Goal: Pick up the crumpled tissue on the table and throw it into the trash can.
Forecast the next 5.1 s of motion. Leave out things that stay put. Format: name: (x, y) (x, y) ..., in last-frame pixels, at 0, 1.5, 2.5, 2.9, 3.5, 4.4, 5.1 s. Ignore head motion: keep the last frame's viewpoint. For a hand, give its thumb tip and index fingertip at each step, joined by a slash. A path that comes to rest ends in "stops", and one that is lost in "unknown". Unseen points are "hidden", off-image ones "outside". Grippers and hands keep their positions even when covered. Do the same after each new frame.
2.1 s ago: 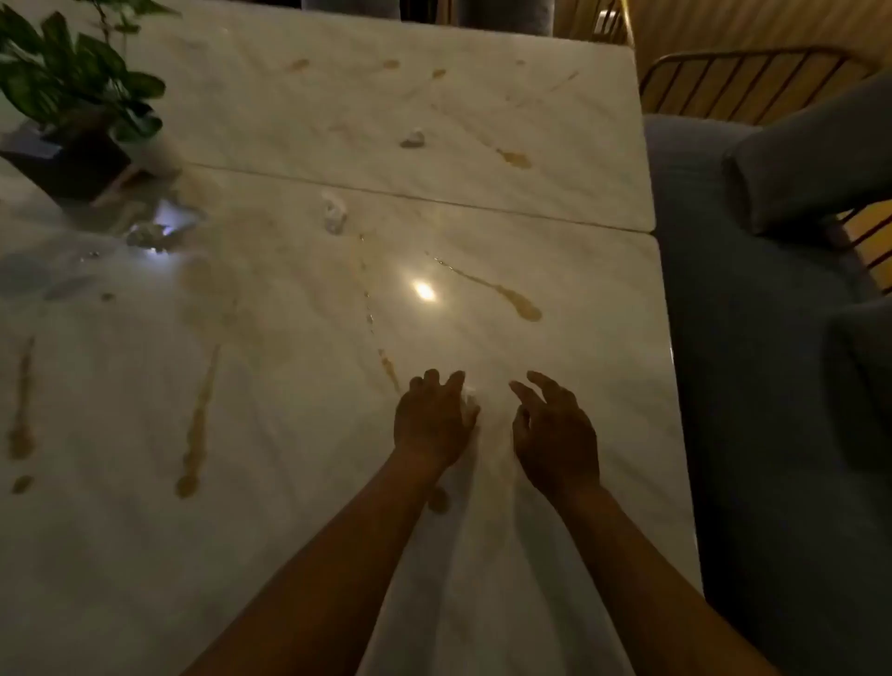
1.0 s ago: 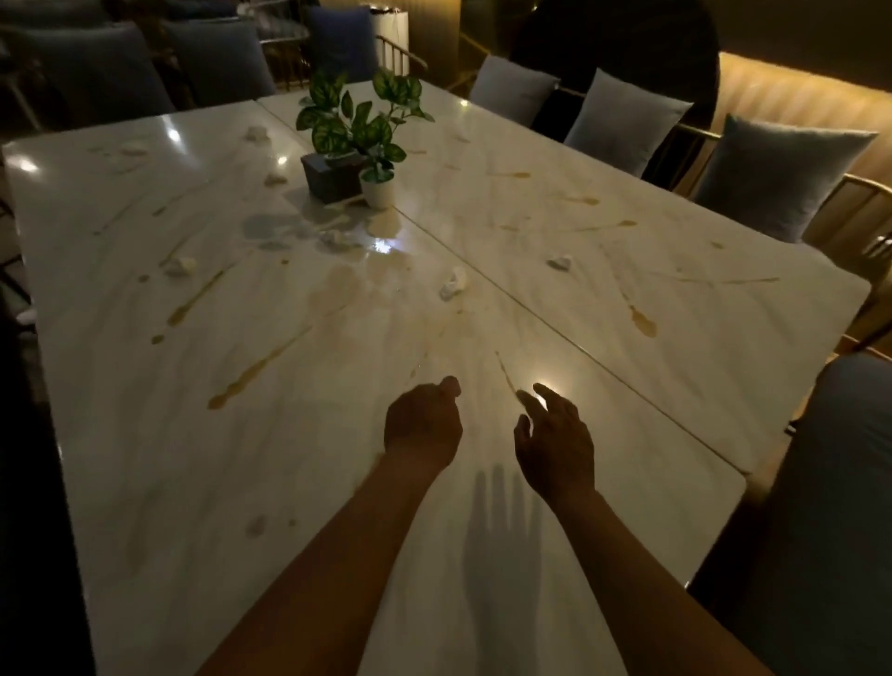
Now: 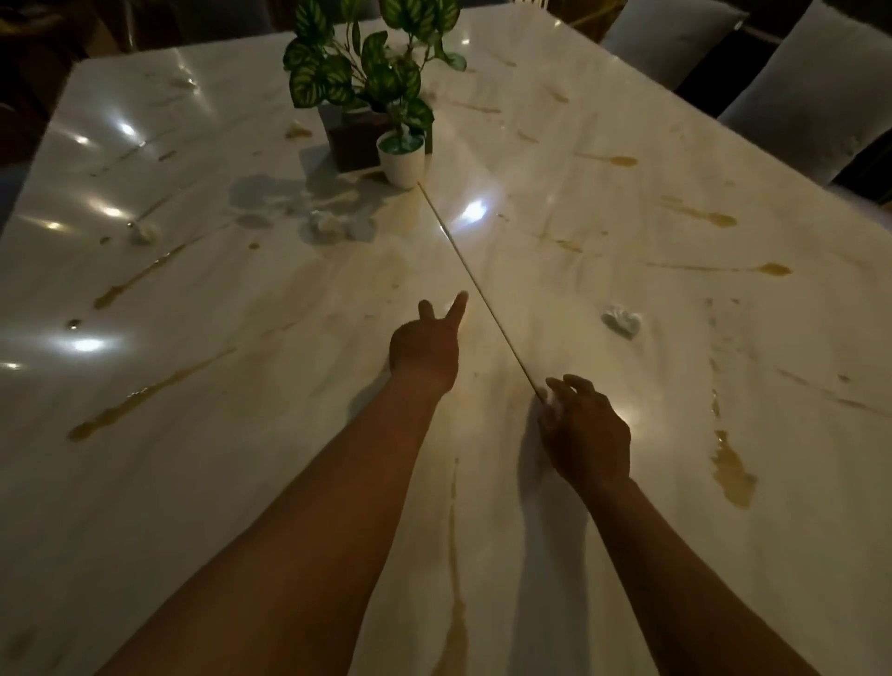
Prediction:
crumpled white tissue: (622, 322) (334, 563) hidden hidden hidden hidden hidden
crumpled white tissue: (144, 233) (144, 233) (144, 233) (144, 233) (144, 233) (198, 221) hidden
crumpled white tissue: (326, 223) (326, 223) (326, 223) (326, 223) (326, 223) (326, 223) (213, 200)
left hand: (434, 352)/(459, 289) (116, 562)/(129, 581) outside outside outside/(11, 325) (192, 214)/(192, 215) (159, 182)/(155, 192)
right hand: (547, 403)/(550, 381) (313, 543)/(332, 591) (29, 657)/(34, 596) outside/(15, 487) (70, 318)/(93, 323) (262, 234)/(289, 213) (203, 204)/(210, 203)

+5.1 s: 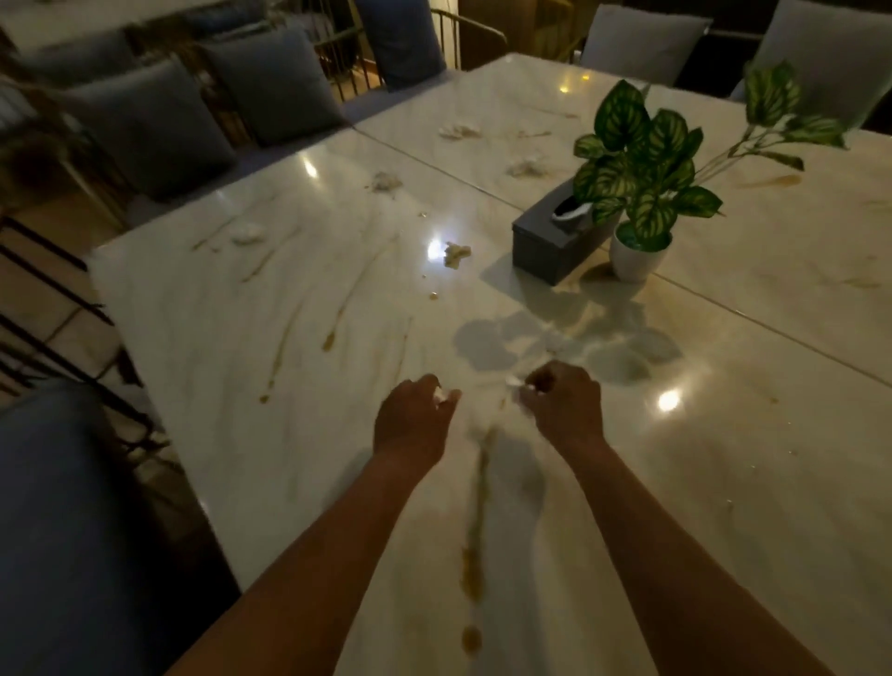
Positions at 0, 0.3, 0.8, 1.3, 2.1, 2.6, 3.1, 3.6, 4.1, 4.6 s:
stained crumpled tissue: (456, 254) (456, 254) (456, 254) (456, 254) (401, 250) hidden hidden hidden hidden hidden
crumpled white tissue: (247, 234) (247, 234) (247, 234) (247, 234) (247, 234) (247, 234) (215, 218) (91, 220) (98, 235) (114, 281)
left hand: (454, 387)/(436, 399) (389, 356)/(401, 386) (278, 312)/(298, 326) (272, 273)/(254, 276) (293, 255)/(284, 255) (172, 225)/(177, 233) (123, 220)/(130, 227) (26, 248)/(35, 250) (89, 279)/(88, 279) (64, 283)/(61, 281)
right hand: (519, 392)/(527, 388) (392, 388)/(392, 384) (276, 333)/(269, 321) (332, 280)/(339, 272) (400, 250)/(399, 250) (225, 232)/(252, 222) (208, 219)/(216, 217) (78, 214)/(86, 232) (93, 233)/(93, 240) (101, 284)/(117, 277)

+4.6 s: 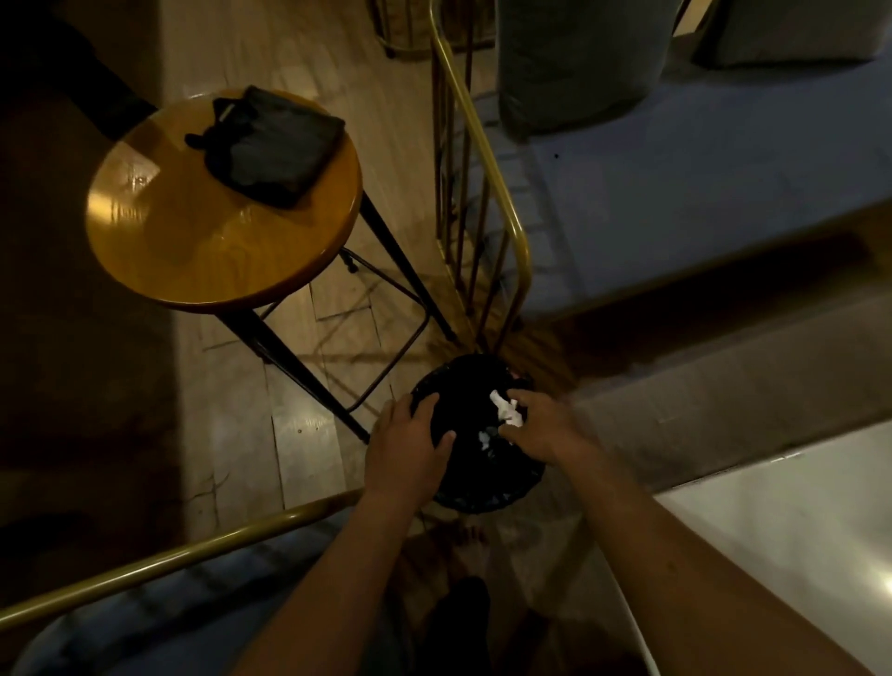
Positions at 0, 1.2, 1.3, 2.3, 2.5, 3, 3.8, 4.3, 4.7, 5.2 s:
left hand: (450, 425)/(429, 388) outside outside outside outside outside outside outside outside outside
right hand: (499, 431)/(508, 396) outside outside outside outside outside outside outside outside outside

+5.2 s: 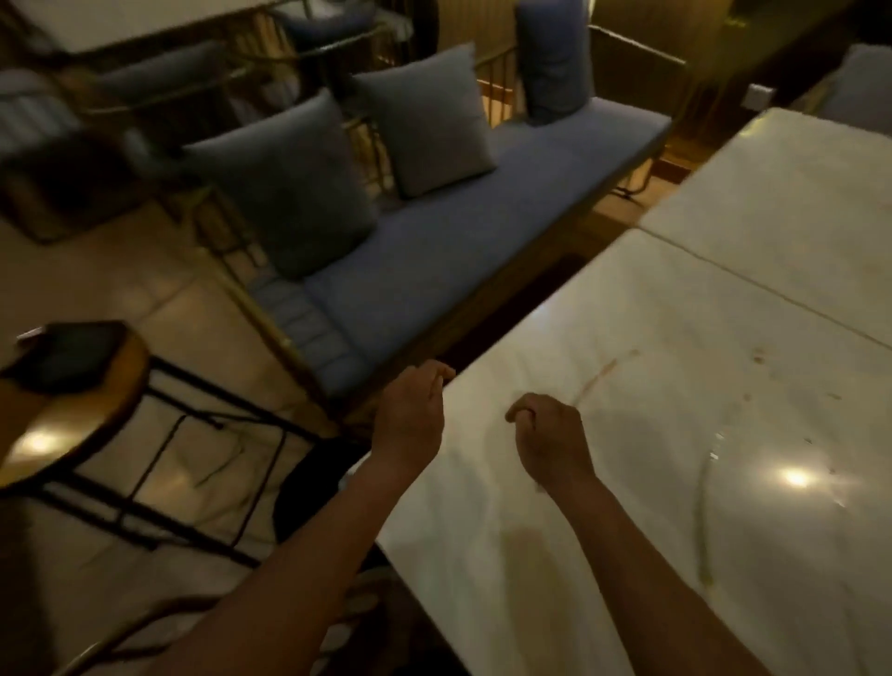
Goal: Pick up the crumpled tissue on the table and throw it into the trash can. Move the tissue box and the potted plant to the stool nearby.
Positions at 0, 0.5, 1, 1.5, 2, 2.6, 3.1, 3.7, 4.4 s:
crumpled white tissue: (464, 393) (266, 427) (284, 473) (273, 459) hidden hidden hidden hidden hidden
crumpled white tissue: (527, 396) (318, 399) (315, 432) (290, 477) hidden hidden hidden hidden hidden
left hand: (433, 374)/(447, 373) (261, 443)/(269, 423) (289, 473)/(273, 454) (257, 452)/(243, 434) (434, 418)/(404, 363) outside outside outside outside
right hand: (526, 414)/(506, 422) (328, 405)/(317, 408) (320, 445)/(312, 436) (300, 440)/(305, 421) (471, 414)/(490, 382) outside outside outside outside

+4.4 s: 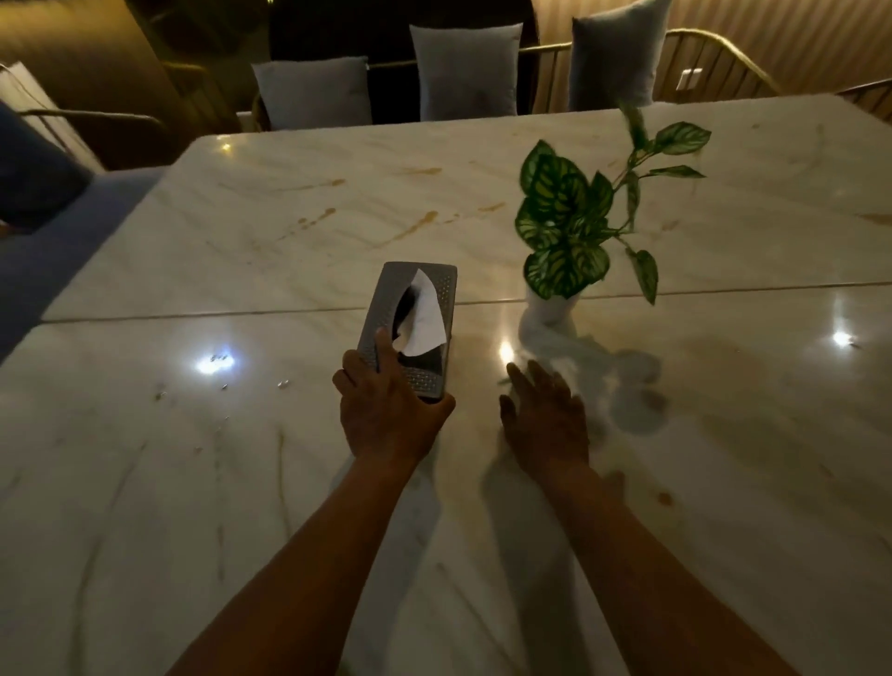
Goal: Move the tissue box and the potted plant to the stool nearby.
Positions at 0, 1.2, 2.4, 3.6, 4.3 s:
right hand: (504, 395)/(513, 360) outside unknown

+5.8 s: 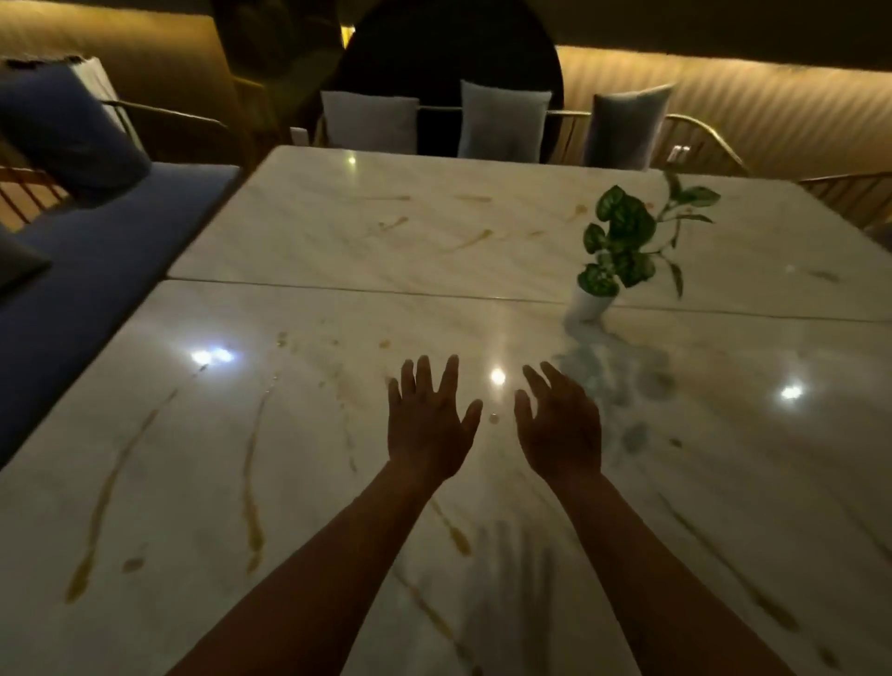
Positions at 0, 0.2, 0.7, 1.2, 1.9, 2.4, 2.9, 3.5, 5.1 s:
leafy plant in white pot: (620, 251) (620, 251) (620, 251) (627, 252) (608, 282) (327, 326) outside hidden hidden
left hand: (478, 398)/(449, 352) (530, 375)/(501, 337) (554, 343)/(522, 314) (548, 347)/(519, 316) (460, 365)/(426, 323) (225, 479)/(145, 441) outside unknown
right hand: (522, 392)/(528, 371) (566, 378)/(584, 361) (586, 304)/(632, 298) (582, 296)/(609, 297) (524, 352)/(565, 330) (277, 448)/(343, 374) outside unknown

